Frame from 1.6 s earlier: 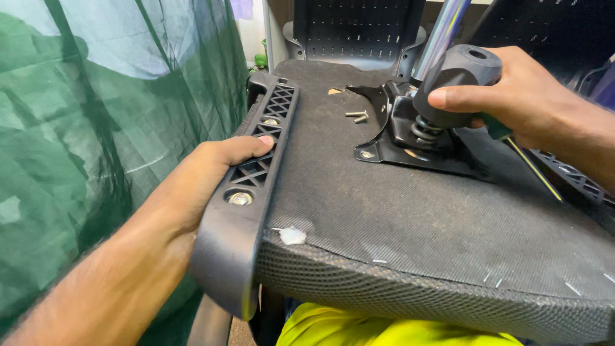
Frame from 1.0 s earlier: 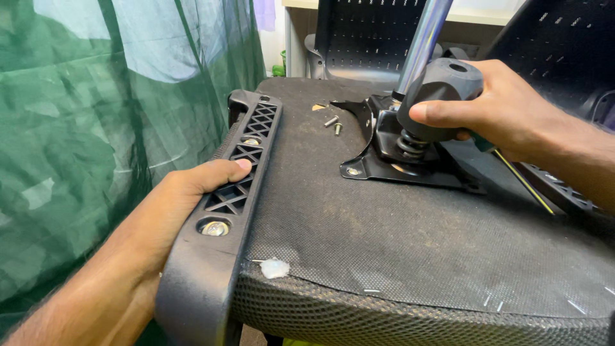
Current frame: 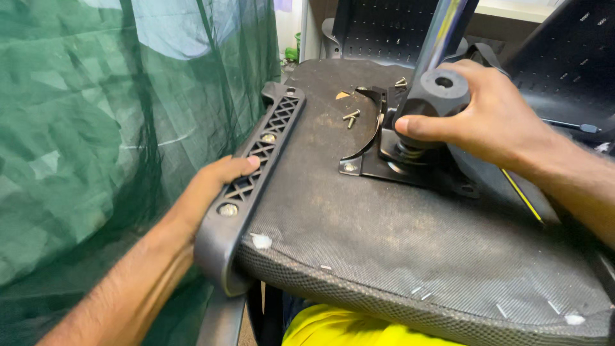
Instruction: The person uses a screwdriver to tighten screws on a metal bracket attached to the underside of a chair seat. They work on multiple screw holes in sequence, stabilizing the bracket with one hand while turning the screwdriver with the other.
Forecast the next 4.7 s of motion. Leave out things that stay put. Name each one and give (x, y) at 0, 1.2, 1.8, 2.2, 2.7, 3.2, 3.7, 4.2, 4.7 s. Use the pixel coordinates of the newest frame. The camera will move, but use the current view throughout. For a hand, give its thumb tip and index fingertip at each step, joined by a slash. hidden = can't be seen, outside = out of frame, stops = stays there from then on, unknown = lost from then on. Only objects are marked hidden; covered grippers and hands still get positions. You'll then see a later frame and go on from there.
teal-handled screwdriver: (499, 164) (499, 198) (493, 193) (495, 201) (499, 208) (514, 209) (521, 181) (436, 88) (394, 97)
black office chair with mesh seat: (396, 190) (396, 223) (390, 220) (386, 228) (395, 231) (408, 226) (413, 222) (419, 217) (419, 217)
left hand: (257, 157)/(267, 166) (210, 303)/(239, 290) (181, 300)/(214, 276) (225, 238)/(255, 248) (223, 210)/(248, 201) (308, 201)/(272, 147) (297, 191)/(278, 137) (369, 111)/(379, 96) (374, 104)/(396, 104)
right hand: (404, 129)/(417, 98) (409, 170)/(421, 128) (400, 162)/(414, 123) (399, 170)/(413, 128) (413, 179)/(426, 135) (422, 168)/(439, 139) (477, 127)/(460, 111) (478, 15)/(475, 5) (403, 45)/outside

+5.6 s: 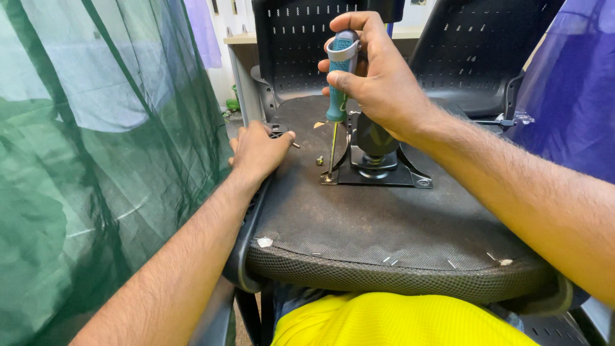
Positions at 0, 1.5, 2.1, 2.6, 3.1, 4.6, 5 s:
teal-handled screwdriver: (336, 112) (326, 122) (320, 125) stops
small metal screw: (329, 179) (323, 187) stops
left hand: (292, 138)/(264, 131) (273, 176)/(235, 167) (319, 105)/(329, 94) (335, 98)/(330, 88) (328, 94)/(327, 89) (333, 106)/(325, 92) (325, 94)/(330, 85)
right hand: (330, 76)/(333, 29) (319, 83)/(319, 42) (319, 81)/(311, 40) (327, 70)/(322, 40) (322, 76)/(330, 38) (313, 81)/(317, 43) (317, 76)/(320, 43)

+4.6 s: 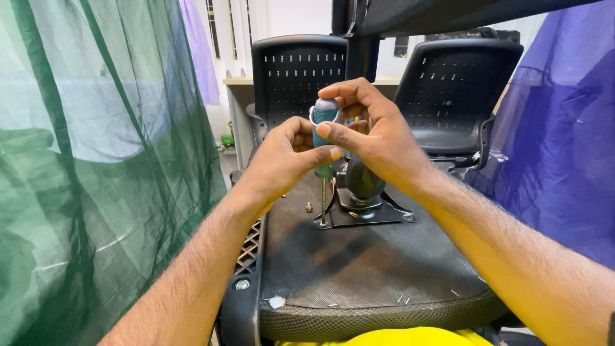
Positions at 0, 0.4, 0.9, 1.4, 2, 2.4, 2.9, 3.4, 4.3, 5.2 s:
left hand: (337, 150)/(328, 137) (330, 141)/(333, 131) (340, 148)/(328, 136) (334, 146)/(339, 126) (329, 145)/(327, 129) (331, 147)/(327, 133) (322, 145)/(331, 125) (338, 147)/(309, 131) (339, 143)/(312, 131) (330, 145)/(314, 130)
right hand: (321, 131)/(324, 98) (325, 127)/(327, 98) (323, 124)/(333, 101) (336, 113)/(330, 99) (328, 116)/(326, 96) (328, 113)/(324, 97) (331, 113)/(323, 96) (314, 118)/(329, 96) (313, 117)/(326, 102) (309, 115)/(323, 99)

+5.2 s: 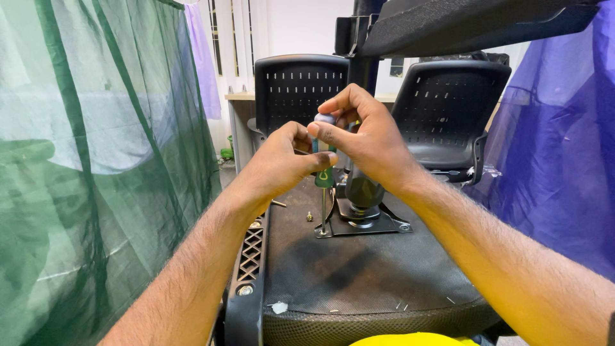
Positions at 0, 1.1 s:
left hand: (332, 158)/(317, 144) (325, 153)/(329, 126)
right hand: (313, 131)/(325, 115) (324, 126)/(324, 117)

